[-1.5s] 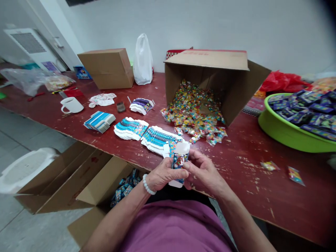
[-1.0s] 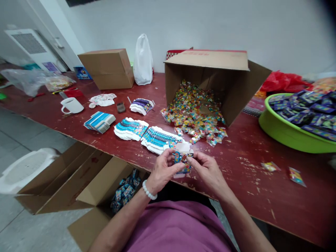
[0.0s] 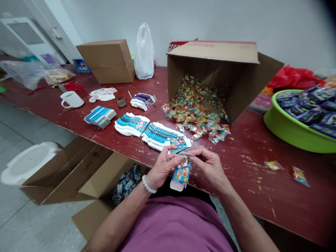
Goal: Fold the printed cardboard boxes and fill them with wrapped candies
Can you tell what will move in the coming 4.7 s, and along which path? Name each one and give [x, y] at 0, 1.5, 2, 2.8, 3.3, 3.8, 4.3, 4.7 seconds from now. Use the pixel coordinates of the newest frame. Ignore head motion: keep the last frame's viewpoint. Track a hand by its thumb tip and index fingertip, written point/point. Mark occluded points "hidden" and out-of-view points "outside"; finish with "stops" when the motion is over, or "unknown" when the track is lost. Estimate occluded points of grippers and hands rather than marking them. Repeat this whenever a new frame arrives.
blue printed candy box: [181, 173] [177, 174] [178, 175] [178, 177] [176, 173] [173, 178] [148, 203] [163, 173]
left hand: [183, 158]/[179, 150] [180, 159]/[187, 154] [182, 160]/[188, 155] [185, 164]/[191, 157] [181, 159]/[184, 154] [180, 171]/[179, 164] [145, 207]/[150, 202] [165, 175]/[170, 167]
right hand: [189, 157]/[187, 157] [186, 161]/[186, 164] [187, 161]/[187, 165] [189, 164]/[188, 168] [184, 162]/[182, 160] [199, 142]/[192, 135] [212, 149]/[207, 148] [203, 151]/[207, 148]

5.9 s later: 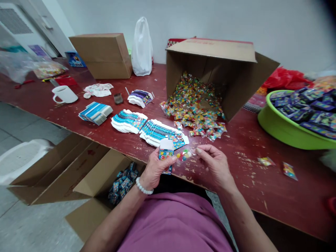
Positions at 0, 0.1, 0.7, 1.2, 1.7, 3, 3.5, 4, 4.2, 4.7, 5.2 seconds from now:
blue printed candy box: [166, 157] [167, 158] [164, 156] [175, 161] [171, 165] [171, 168] [168, 169] [164, 165] [161, 168] hidden hidden
blue printed candy box: [178, 141] [178, 141] [178, 141] [178, 141] [178, 141] [178, 141] [178, 141] [178, 141] [178, 141] [177, 142] [171, 155]
left hand: [179, 158]/[173, 149] [179, 158]/[174, 150] [175, 157]/[171, 148] [187, 168]/[185, 157] [170, 148]/[178, 150] [171, 148]/[183, 157] [169, 152]/[178, 149] [166, 149]/[170, 149] [161, 150]/[168, 150] [112, 163]/[108, 159] [168, 167]/[171, 153]
right hand: [196, 149]/[197, 150] [196, 145]/[196, 147] [192, 149]/[192, 149] [184, 154]/[183, 154] [180, 158]/[177, 156] [177, 155]/[175, 157] [176, 157]/[173, 160] [163, 178]/[164, 150] [160, 177]/[158, 153] [177, 146]/[178, 134] [179, 160]/[173, 161]

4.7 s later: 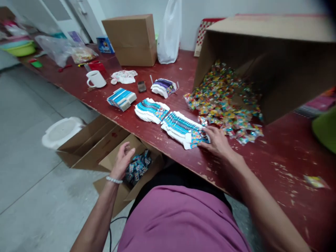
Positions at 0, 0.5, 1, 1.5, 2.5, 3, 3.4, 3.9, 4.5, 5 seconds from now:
blue printed candy box: [199, 138] [199, 151] [189, 162] [197, 159] [200, 169] [201, 169] [199, 169] [199, 168] [198, 171] [198, 165]
left hand: [135, 148]/[130, 143] [195, 164]/[198, 149] [198, 173]/[199, 172] [211, 166]/[208, 166] [202, 155]/[201, 153] [202, 151]/[199, 149] [201, 147]/[206, 152] [199, 148]/[208, 162] [202, 151]/[209, 162] [201, 151]/[201, 145]
right hand: [199, 142]/[201, 130] [206, 159]/[198, 158] [198, 159]/[201, 138] [206, 158]/[197, 154] [210, 154]/[208, 159] [210, 155]/[207, 158] [208, 157]/[206, 160] [208, 155]/[205, 157] [206, 158]/[204, 159] [209, 148]/[200, 146]

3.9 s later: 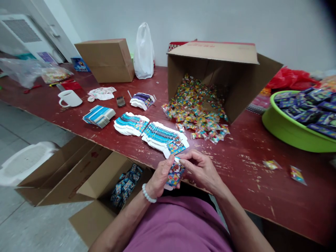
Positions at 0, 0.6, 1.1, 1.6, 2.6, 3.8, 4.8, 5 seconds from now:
blue printed candy box: [174, 174] [174, 177] [175, 171] [155, 189] [168, 171] [169, 173] [170, 170] [169, 169]
left hand: [173, 155]/[185, 166] [176, 157]/[186, 166] [176, 158]/[178, 151] [157, 189]/[153, 182] [167, 156]/[175, 156] [172, 155]/[176, 153] [172, 149]/[181, 151] [173, 152]/[180, 150]
right hand: [181, 160]/[180, 163] [181, 163]/[179, 165] [184, 153]/[177, 152] [199, 138]/[196, 135] [186, 161]/[181, 155] [175, 162]/[175, 163] [177, 158]/[177, 162] [173, 166]/[172, 161]

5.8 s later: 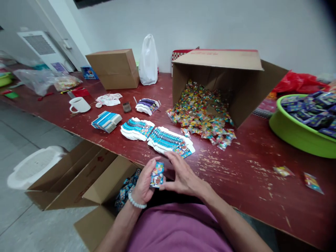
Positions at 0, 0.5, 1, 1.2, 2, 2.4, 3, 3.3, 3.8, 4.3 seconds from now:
blue printed candy box: [183, 150] [180, 153] [186, 185] [188, 184] [193, 180] [191, 182] [192, 166] [192, 169] [193, 182] [189, 177]
left hand: [157, 161]/[160, 158] [138, 164]/[135, 158] [190, 191]/[198, 202] [189, 191]/[197, 196] [199, 185]/[198, 193] [203, 195]/[200, 188] [200, 176]/[197, 171] [195, 173]/[180, 150] [192, 165]/[190, 162] [186, 158]/[197, 168]
right hand: [163, 182]/[165, 153] [187, 151]/[193, 150] [193, 163]/[188, 163] [192, 166]/[186, 152] [194, 176]/[194, 171] [197, 186]/[199, 182] [197, 164]/[198, 171] [198, 161]/[202, 149] [198, 163]/[198, 161] [197, 164]/[196, 168]

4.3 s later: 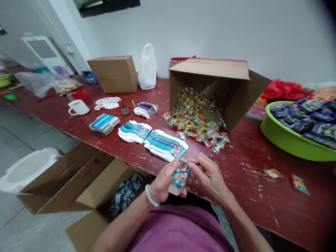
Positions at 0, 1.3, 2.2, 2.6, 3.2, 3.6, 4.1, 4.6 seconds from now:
blue printed candy box: [180, 176] [183, 175] [185, 174] [184, 173] [178, 163] [187, 181] [189, 180] [192, 177]
clear-wrapped colorful candy: hidden hidden [217, 147] [217, 146] [202, 160] [196, 166] [195, 165] [199, 159]
left hand: [179, 159]/[190, 169] [182, 159]/[191, 156] [187, 159]/[192, 155] [191, 173]/[188, 165] [180, 161]/[173, 151] [191, 186]/[192, 173] [195, 184]/[196, 168] [198, 180]/[196, 167]
right hand: [189, 165]/[188, 168] [190, 158]/[191, 163] [194, 168]/[184, 165] [216, 145]/[216, 139] [205, 157]/[206, 154] [196, 166]/[193, 162] [199, 163]/[199, 164] [206, 156]/[208, 158]

